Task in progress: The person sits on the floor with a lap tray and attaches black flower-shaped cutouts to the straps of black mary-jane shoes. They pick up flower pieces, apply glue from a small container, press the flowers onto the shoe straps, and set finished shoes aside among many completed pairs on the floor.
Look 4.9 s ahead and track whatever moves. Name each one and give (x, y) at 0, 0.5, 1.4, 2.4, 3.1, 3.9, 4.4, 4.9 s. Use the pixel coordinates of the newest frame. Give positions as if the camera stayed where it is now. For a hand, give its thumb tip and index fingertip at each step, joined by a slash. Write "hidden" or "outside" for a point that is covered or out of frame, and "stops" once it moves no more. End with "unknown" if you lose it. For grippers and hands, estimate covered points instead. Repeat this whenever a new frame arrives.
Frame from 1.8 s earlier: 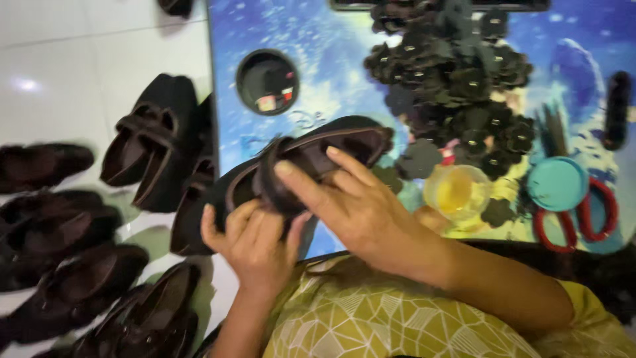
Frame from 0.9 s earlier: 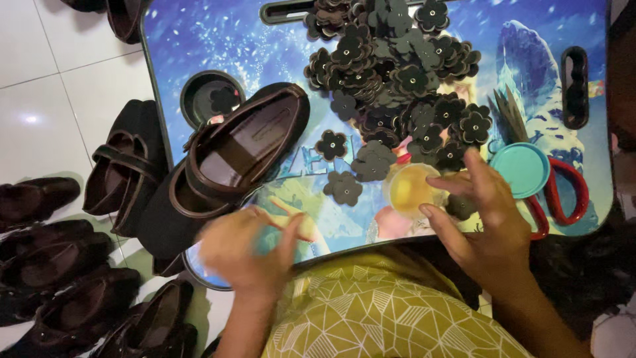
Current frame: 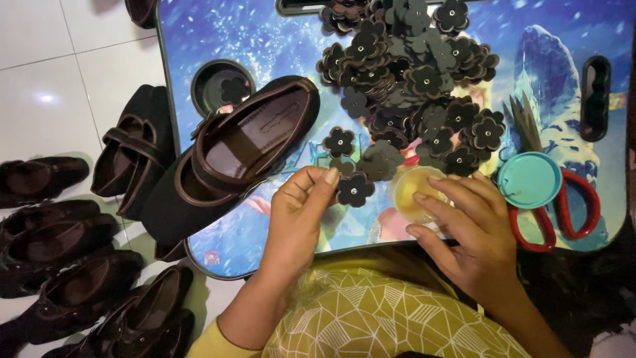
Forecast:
black flower cutout: (355, 190) (343, 171) (346, 167) hidden (380, 183) (399, 203) (391, 197) (382, 195)
black flower cutout: hidden (355, 191) (359, 209) stops
left hand: (331, 175)/(339, 186) (343, 181)/(344, 191) (357, 209)/(344, 179) (370, 197)/(368, 181) (355, 191)/(351, 157) (370, 207)/(367, 164) (362, 198)/(353, 156) (355, 197)/(345, 159)
right hand: (412, 230)/(424, 196) (403, 233)/(415, 195) (414, 229)/(425, 193) (408, 234)/(427, 199) (414, 244)/(434, 218) (424, 220)/(406, 201) (433, 232)/(415, 214) (406, 231)/(432, 211)

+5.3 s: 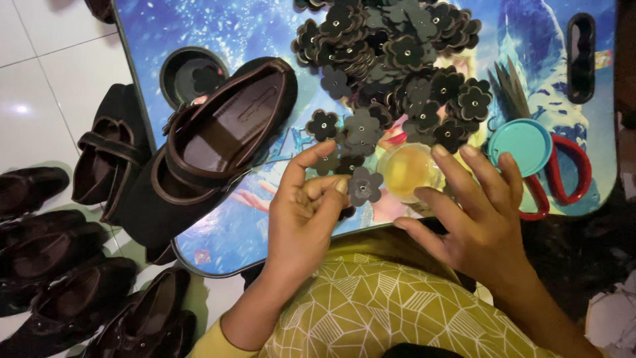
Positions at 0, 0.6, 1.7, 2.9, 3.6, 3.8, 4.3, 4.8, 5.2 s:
black mary-jane shoe: (213, 149) (213, 149) (213, 149) (213, 149) (204, 123) (208, 121) (210, 123) (224, 123) (238, 124)
black flower cutout: (364, 186) (380, 196) (360, 205) (236, 89) (233, 83) (234, 84) (230, 86) (239, 92) (261, 136)
left hand: (343, 185)/(330, 147) (355, 196)/(347, 153) (343, 197)/(334, 152) (206, 72)/(164, 27) (236, 89)/(163, 25) (237, 90)/(163, 22) (236, 91)/(163, 26) (243, 93)/(172, 25) (269, 137)/(204, 73)
right hand: (401, 219)/(425, 195) (404, 225)/(390, 200) (392, 207)/(391, 196) (261, 68)/outside (239, 62)/outside (246, 63)/outside (240, 66)/outside (250, 70)/(176, 6) (332, 92)/outside

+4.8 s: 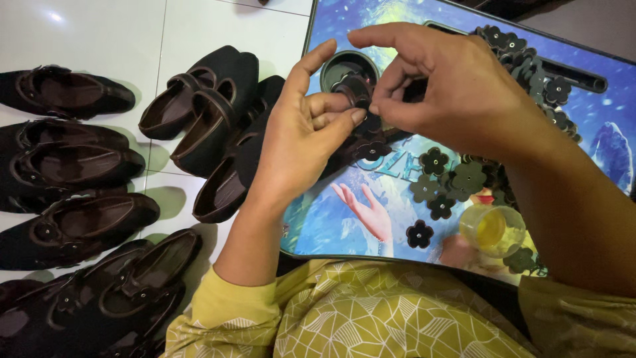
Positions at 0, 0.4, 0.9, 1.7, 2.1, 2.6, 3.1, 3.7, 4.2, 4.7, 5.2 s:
black mary-jane shoe: (343, 137) (348, 142) (341, 145) (329, 150) (328, 154) (351, 147) stops
black flower cutout: (368, 119) (367, 160) (359, 169) (329, 174) (329, 180) (369, 170) stops
black flower cutout: hidden hidden hidden hidden (448, 143) (480, 196) (403, 221) (397, 219) (405, 220) (445, 246) (445, 251)
left hand: (359, 118)/(329, 44) (362, 162)/(336, 90) (352, 169)/(334, 115) (304, 169)/(273, 120) (305, 183)/(267, 115) (323, 205)/(276, 160) (393, 226)/(394, 199) (387, 220)/(390, 198) (393, 221)/(399, 196) (428, 245)/(439, 205) (430, 246)/(430, 190)
right hand: (383, 106)/(356, 38) (440, 151)/(447, 65) (507, 244)/(546, 177) (456, 159)/(447, 103) (462, 150)/(521, 74) (474, 209)/(571, 147) (441, 263)/(467, 234) (438, 280)/(470, 248) (436, 296)/(463, 275) (462, 275)/(457, 248) (459, 279)/(455, 250)

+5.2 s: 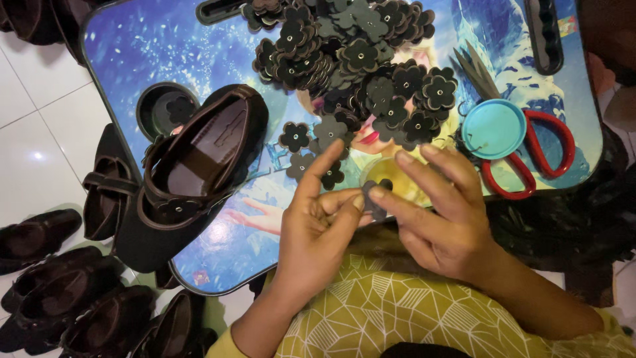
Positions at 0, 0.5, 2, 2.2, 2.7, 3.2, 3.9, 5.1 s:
black mary-jane shoe: (194, 177) (194, 177) (194, 177) (204, 188) (199, 200) (204, 199) (206, 194) (210, 194)
black flower cutout: (377, 198) (375, 196) (247, 147) (261, 161) (268, 182) (271, 185) (268, 179) (275, 186)
left hand: (357, 202)/(336, 147) (353, 198)/(332, 145) (223, 154)/(181, 120) (248, 181)/(202, 138) (236, 184)/(207, 145) (241, 186)/(213, 148) (237, 186)/(212, 149) (267, 191)/(217, 149)
right hand: (406, 214)/(378, 195) (408, 224)/(381, 205) (248, 143)/(196, 73) (270, 151)/(214, 84) (281, 172)/(213, 112) (289, 172)/(224, 113) (290, 174)/(256, 96) (291, 178)/(262, 104)

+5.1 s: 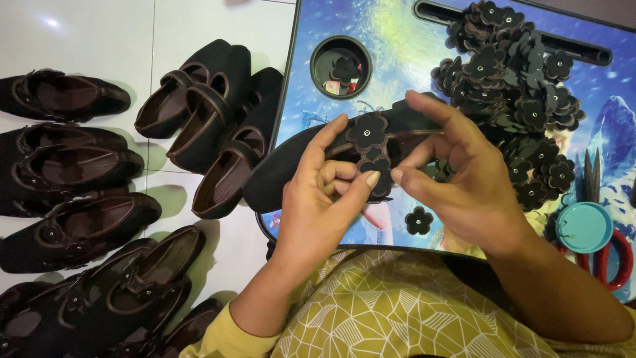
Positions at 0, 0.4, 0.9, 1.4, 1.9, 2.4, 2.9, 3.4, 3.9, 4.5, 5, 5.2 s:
black mary-jane shoe: (350, 152) (351, 154) (354, 163) (354, 168) (354, 169) (354, 170) (353, 171) (349, 160) (354, 146) stops
black flower cutout: hidden hidden (384, 195) (387, 204) (386, 207) (385, 208) (385, 208) hidden hidden (356, 166) stops
black flower cutout: (377, 178) (375, 180) (376, 184) hidden hidden hidden hidden (373, 190) (361, 141) (358, 130) (358, 126) (361, 123)
left hand: (371, 179)/(341, 118) (370, 180)/(344, 121) (378, 197)/(354, 135) (379, 209)/(358, 147) (380, 207)/(357, 149) (377, 205)/(357, 149) (378, 207)/(351, 143) (370, 190)/(346, 132) (359, 143)/(340, 95) (362, 125)/(347, 80) (363, 123)/(348, 75) (366, 126)/(352, 69)
right hand: (398, 179)/(411, 103) (397, 180)/(409, 107) (404, 167)/(422, 95) (397, 155)/(402, 90) (398, 159)/(400, 95) (399, 160)/(404, 94) (390, 167)/(402, 79) (411, 164)/(444, 68) (346, 197)/(379, 101) (351, 209)/(378, 97) (359, 183)/(377, 96) (352, 194)/(395, 86)

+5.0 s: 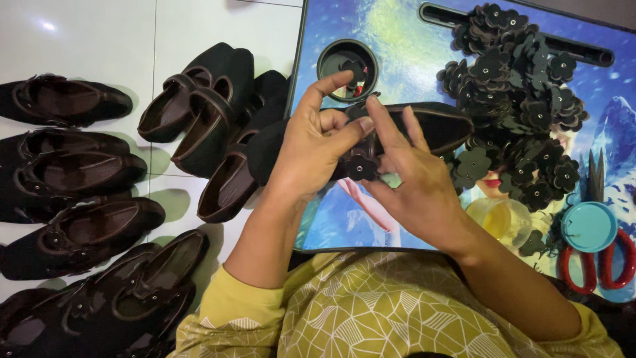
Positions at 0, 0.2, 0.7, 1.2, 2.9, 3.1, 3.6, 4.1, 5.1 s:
black mary-jane shoe: (358, 142) (358, 143) (358, 141) (357, 140) (332, 134) (357, 124) (352, 108) (155, 40) (49, 44)
black flower cutout: (360, 167) (360, 169) (357, 168) hidden (327, 150) (369, 149) hidden hidden hidden
black flower cutout: (362, 127) (364, 125) (364, 124) (364, 122) (322, 116) (371, 103) (388, 126) hidden hidden
left hand: (366, 124)/(350, 77) (370, 127)/(355, 71) (367, 126)/(354, 71) (368, 126)/(353, 71) (239, 148)/(221, 118) (257, 131)/(227, 90) (276, 111)/(267, 82) (4, 58)/(10, 62) (123, 31)/(75, 20)
right hand: (363, 184)/(381, 98) (356, 196)/(398, 88) (349, 184)/(393, 80) (352, 170)/(406, 69) unknown

